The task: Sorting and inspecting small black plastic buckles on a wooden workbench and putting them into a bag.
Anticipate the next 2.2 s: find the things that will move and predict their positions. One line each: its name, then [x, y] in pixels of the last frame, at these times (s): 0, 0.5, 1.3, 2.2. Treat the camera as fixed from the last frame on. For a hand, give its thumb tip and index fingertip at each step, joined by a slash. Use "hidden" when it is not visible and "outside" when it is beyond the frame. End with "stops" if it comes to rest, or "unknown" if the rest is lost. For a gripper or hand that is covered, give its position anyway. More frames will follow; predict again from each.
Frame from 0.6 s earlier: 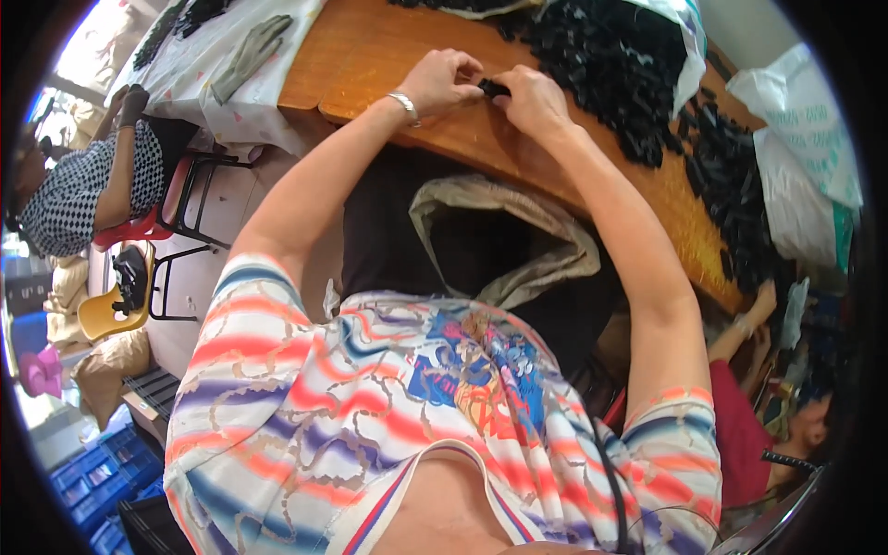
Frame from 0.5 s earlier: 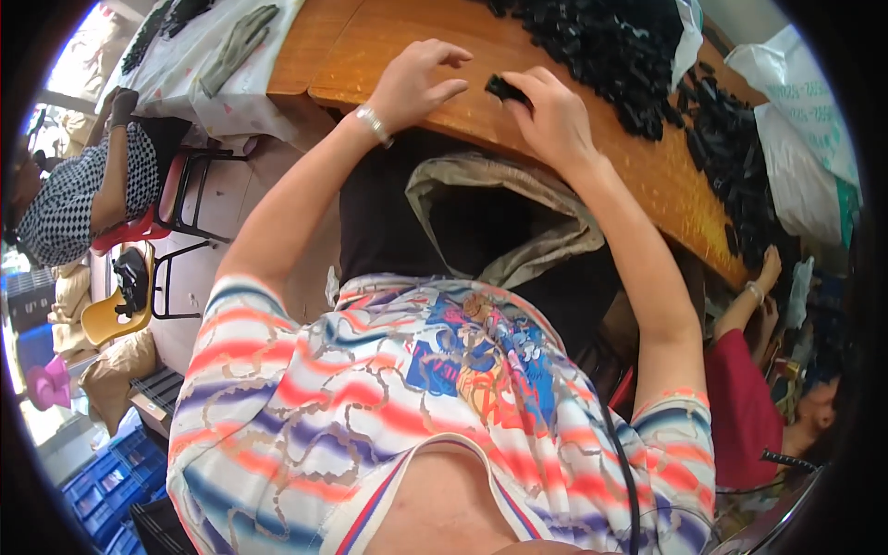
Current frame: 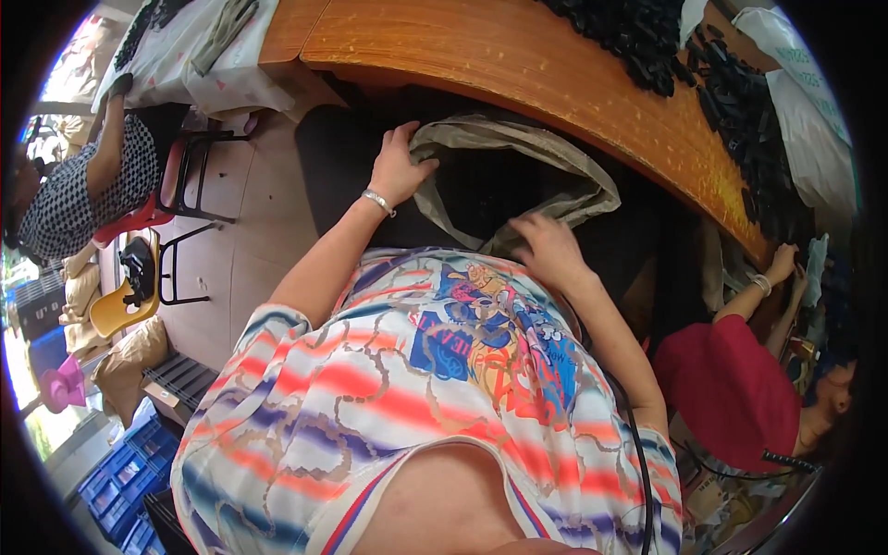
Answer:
beige woven sack: [508, 180] [546, 200] [508, 180] [491, 175]
left hand: [434, 159]/[418, 121] [523, 226]/[507, 221] [451, 118]/[451, 120] [372, 150]/[373, 144]
right hand: [518, 254]/[513, 225] [538, 271]/[535, 237] [525, 240]/[535, 241] [518, 80]/[509, 69]

